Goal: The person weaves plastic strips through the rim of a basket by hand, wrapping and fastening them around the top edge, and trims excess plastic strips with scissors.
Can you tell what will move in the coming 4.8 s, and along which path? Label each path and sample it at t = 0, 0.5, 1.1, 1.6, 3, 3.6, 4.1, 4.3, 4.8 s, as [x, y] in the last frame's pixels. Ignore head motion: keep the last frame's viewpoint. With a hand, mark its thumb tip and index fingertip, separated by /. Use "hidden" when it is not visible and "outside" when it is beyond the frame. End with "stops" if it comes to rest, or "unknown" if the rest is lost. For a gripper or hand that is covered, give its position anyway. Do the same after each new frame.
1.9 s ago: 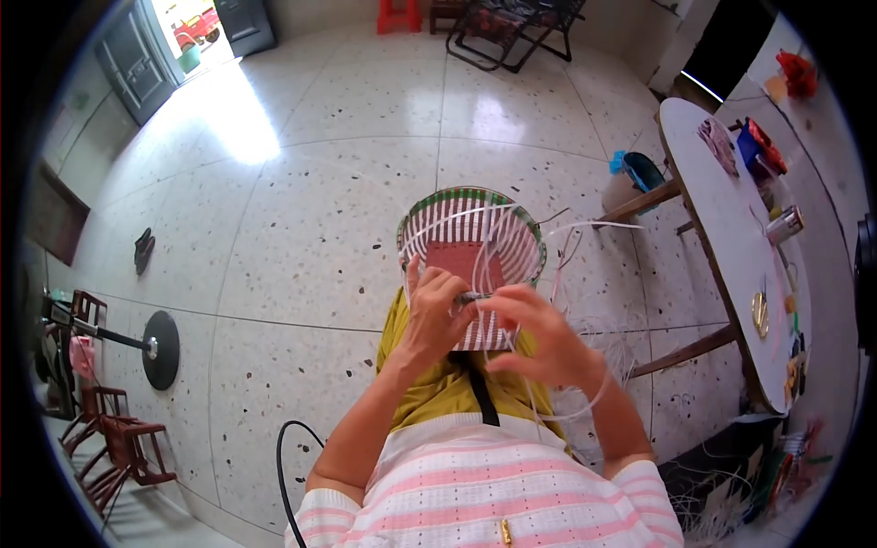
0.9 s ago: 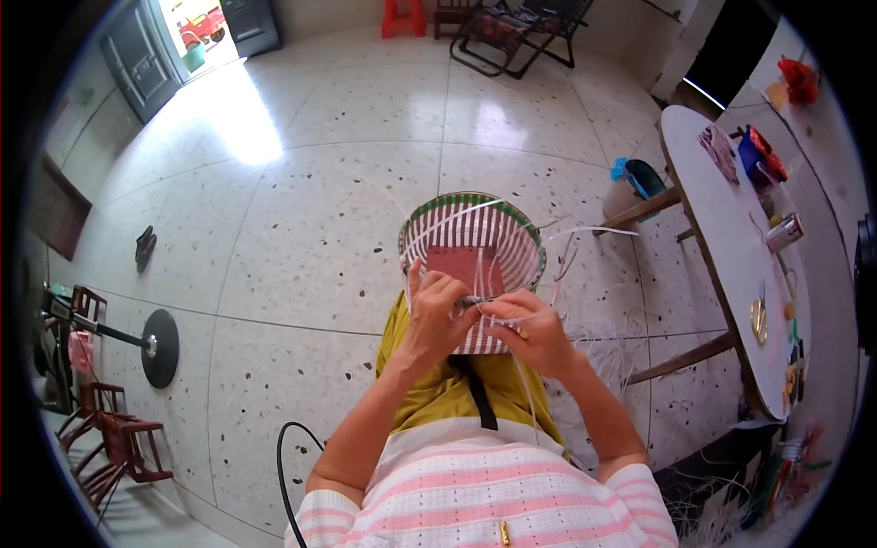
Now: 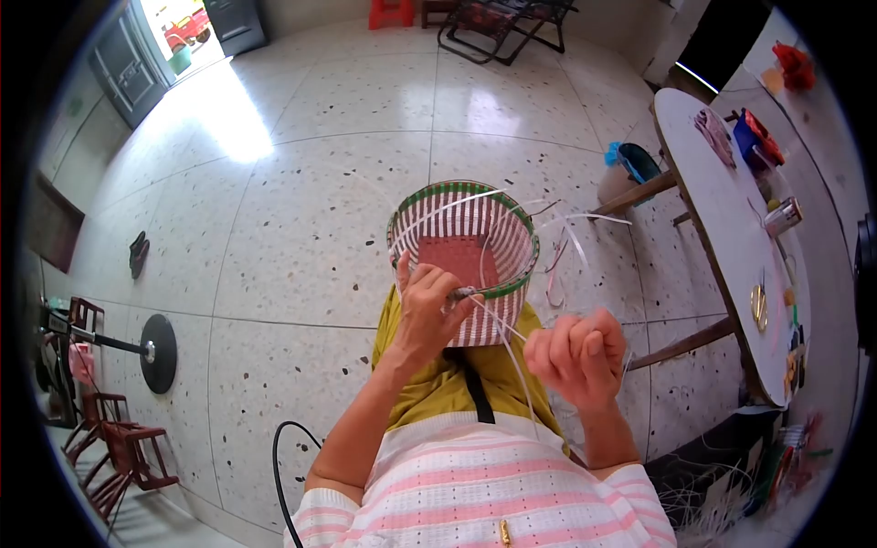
striped woven basket with green rim: [460, 256] [464, 258] [467, 261] [465, 259] [472, 262] [475, 264] [480, 267] stops
long white plastic strip: [513, 330] [558, 270] [540, 350] [560, 400] [558, 365] [486, 366] [456, 371] [430, 369] [443, 378]
left hand: [475, 299]/[458, 295] [469, 303]/[465, 289] [474, 294]/[468, 289] [473, 300]/[465, 289] [453, 269]/[453, 274] [456, 270]/[441, 289] [453, 269]/[442, 282] [444, 267]/[434, 284] [447, 268]/[437, 288]
right hand: [599, 342]/[583, 359] [632, 235]/[614, 248] [517, 356]/[519, 349] [557, 307]/[550, 310] [513, 279]/[507, 275] [501, 297]/[497, 297] [494, 301]/[496, 297] [508, 293]/[502, 293] [505, 297]/[501, 296]

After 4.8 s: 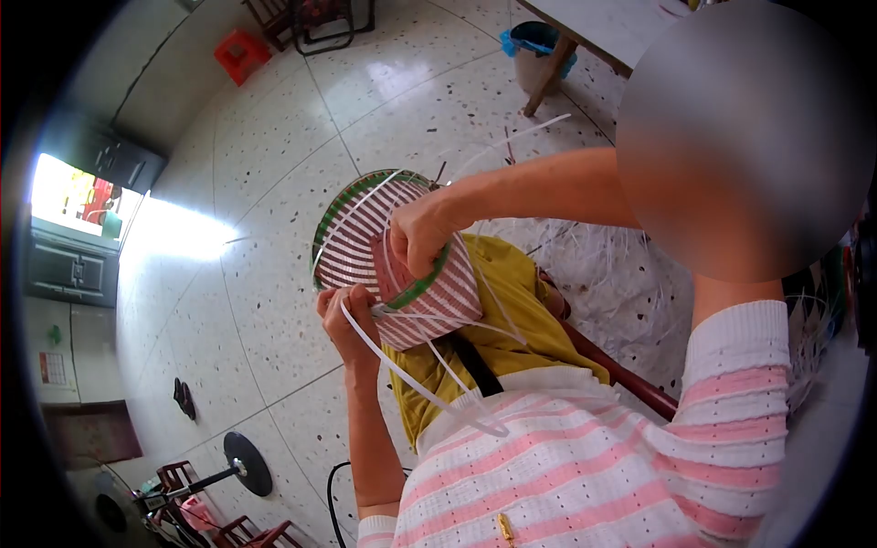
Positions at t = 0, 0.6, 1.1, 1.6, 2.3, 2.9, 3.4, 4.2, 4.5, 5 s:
striped woven basket with green rim: [393, 256] [374, 262] [364, 266] [361, 270] [356, 273] [360, 275] [368, 277] [359, 280] stops
long white plastic strip: [411, 384] [439, 366] [461, 339] [483, 317] [496, 292] [493, 311] [451, 293] [457, 238] [459, 237] [504, 241]
left hand: [356, 283]/[367, 301] [353, 283]/[362, 303] [360, 285]/[361, 298] [356, 286]/[364, 290] [357, 284]/[360, 298] [354, 285]/[361, 297] [358, 287]/[364, 292] [381, 317]/[375, 303] [384, 317]/[375, 303] [387, 330]/[374, 318]
right hand: [424, 275]/[424, 275] [406, 291]/[407, 290] [408, 288]/[412, 283] [408, 292]/[410, 289] [394, 303]/[403, 295] [397, 294]/[401, 294] [345, 293]/[337, 289] [377, 276]/[379, 273] [376, 285]/[379, 283] [369, 299]/[374, 296]

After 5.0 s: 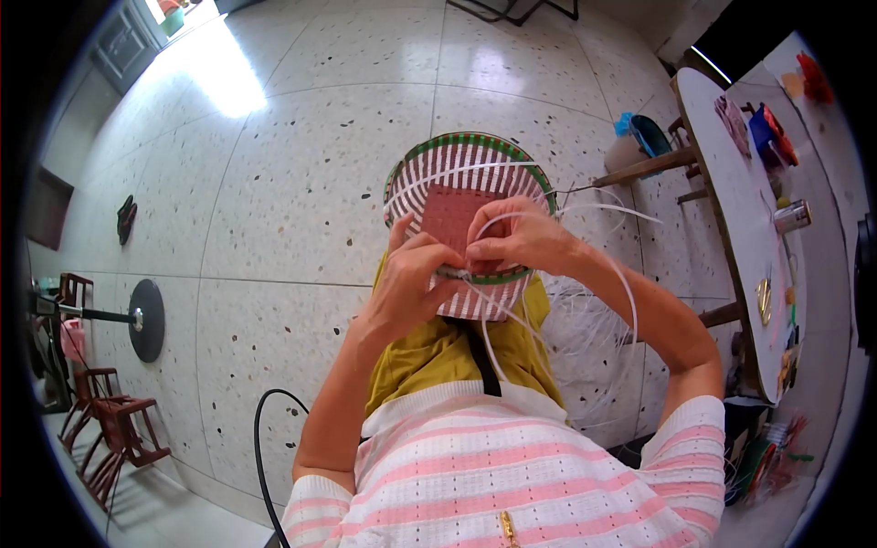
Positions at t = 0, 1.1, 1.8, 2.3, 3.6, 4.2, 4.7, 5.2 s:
long white plastic strip: [623, 281] [615, 339] [599, 354] [651, 307] [569, 233] [561, 302] [734, 207] [659, 168]
left hand: [456, 286]/[458, 268] [456, 337]/[452, 329] [457, 327]/[454, 317] [461, 313]/[456, 301] [465, 272]/[467, 260] [480, 254]/[481, 251] [482, 251]/[486, 246] [490, 251]/[487, 247]
right hand: [470, 248]/[471, 248] [466, 317]/[461, 313] [469, 309]/[468, 304] [473, 297]/[474, 292] [534, 203]/[536, 191] [507, 294]/[507, 279] [691, 364]/[676, 365] [627, 331]/[617, 349]

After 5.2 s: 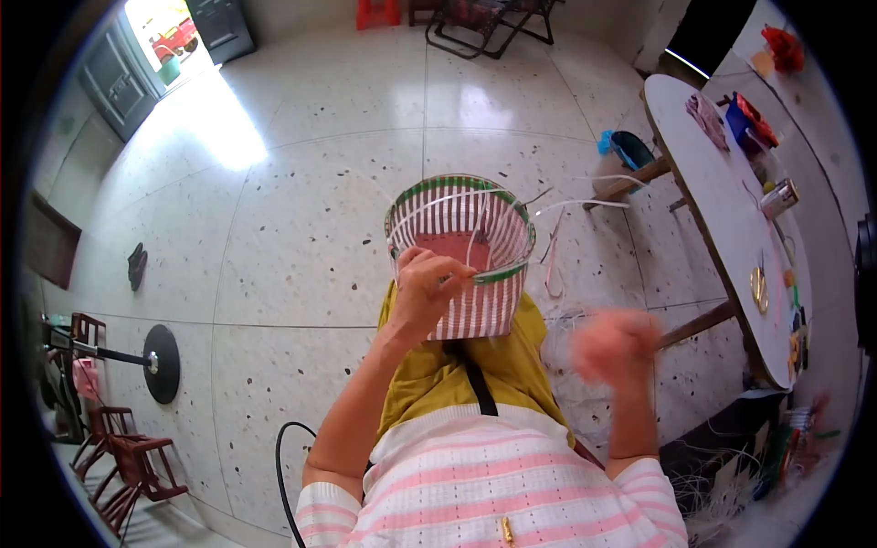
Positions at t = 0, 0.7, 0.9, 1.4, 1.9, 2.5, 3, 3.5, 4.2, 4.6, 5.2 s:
long white plastic strip: [603, 182] [502, 277] [500, 286] [494, 259] [477, 256] [493, 312] [536, 359] [539, 378] [399, 332] [622, 348] [604, 366]
left hand: [470, 281]/[467, 277] [469, 282]/[469, 277] [467, 281]/[467, 275] [472, 293]/[475, 281] [484, 295]/[472, 284] [475, 286]/[471, 269] [477, 273]/[466, 255] [473, 289]/[463, 278] [463, 301]/[456, 291] stops
right hand: [592, 335]/[587, 354] [484, 298]/[486, 286] [486, 328]/[491, 327] [496, 223]/[497, 234] [482, 229]/[483, 233] [511, 322]/[512, 319] [576, 400]/[578, 402] [582, 339]/[573, 336] [477, 259]/[473, 253] [464, 284]/[464, 277] [462, 289]/[461, 283]

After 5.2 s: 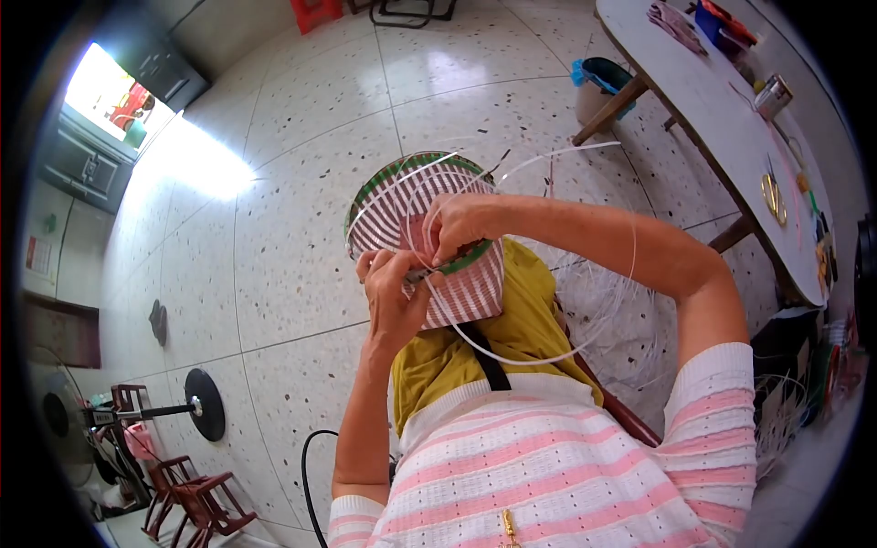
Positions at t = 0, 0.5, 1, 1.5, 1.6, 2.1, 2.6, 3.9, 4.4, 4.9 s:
striped woven basket with green rim: [423, 238] [425, 237] [422, 237] [417, 227] [417, 227] [420, 227] [450, 230] [422, 224] stops
long white plastic strip: [610, 318] [552, 312] [498, 287] [517, 313] [485, 289] [620, 246] [553, 136] [495, 259] [513, 250] [522, 250]
gold-handled scissors: [773, 193] [773, 193] [773, 193] [773, 193] [773, 193] [773, 193] [773, 193] [567, 286] [510, 272] [507, 267]
left hand: [437, 277]/[423, 267] [435, 276]/[420, 267] [436, 274]/[417, 264] [433, 265]/[423, 253] [433, 264]/[423, 253] [439, 262]/[428, 254] [438, 265]/[424, 260] [450, 258]/[420, 233] [451, 254]/[434, 232] [443, 260]/[434, 233]
right hand: [436, 266]/[434, 260] [435, 269]/[444, 269] [439, 248]/[448, 247] [451, 291]/[443, 279] [446, 289]/[442, 278] [473, 305]/[470, 285] [538, 384]/[536, 375] [577, 309]/[581, 291] [517, 297]/[529, 271] [524, 297]/[530, 267]

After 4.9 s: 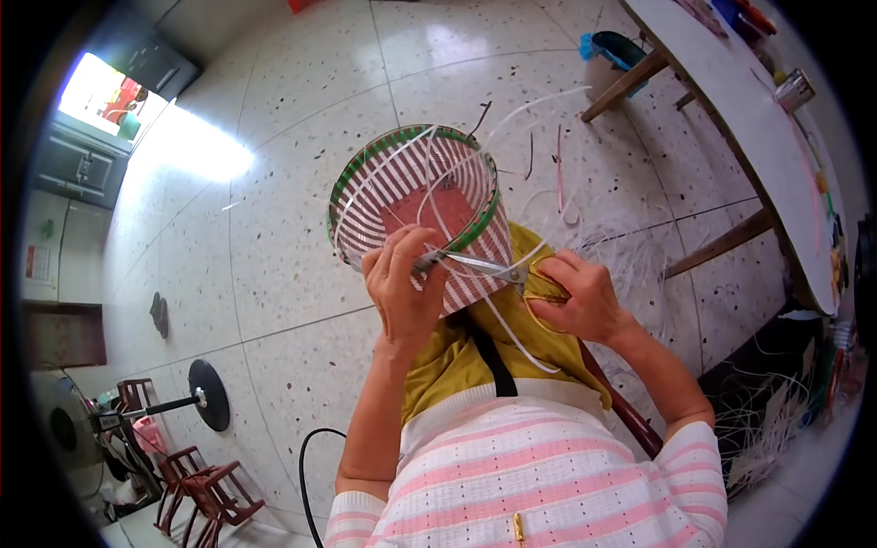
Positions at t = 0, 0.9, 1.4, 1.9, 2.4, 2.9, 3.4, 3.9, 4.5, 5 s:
striped woven basket with green rim: [418, 215] [424, 213] [424, 214] [417, 218] [403, 223] [401, 219] [400, 223] stops
long white plastic strip: [532, 252] [534, 247] [531, 253] [550, 248] [509, 247] [527, 261] [501, 355] [551, 326] [629, 368] [468, 260]
gold-handled scissors: [515, 274] [513, 275] [517, 272] [758, 182] [786, 165] [796, 191] stops
left hand: [441, 262]/[430, 233] [443, 265]/[429, 237] [441, 268]/[429, 240] [445, 252]/[402, 235] [441, 259]/[423, 251] [435, 273]/[414, 262] stops
right hand: [533, 302]/[540, 268] [522, 303]/[537, 266] [513, 293]/[526, 268] [756, 195]/[764, 191] [789, 169]/[788, 174] [454, 291]/[447, 278] [577, 428]/[552, 386] [453, 290]/[430, 280] unknown

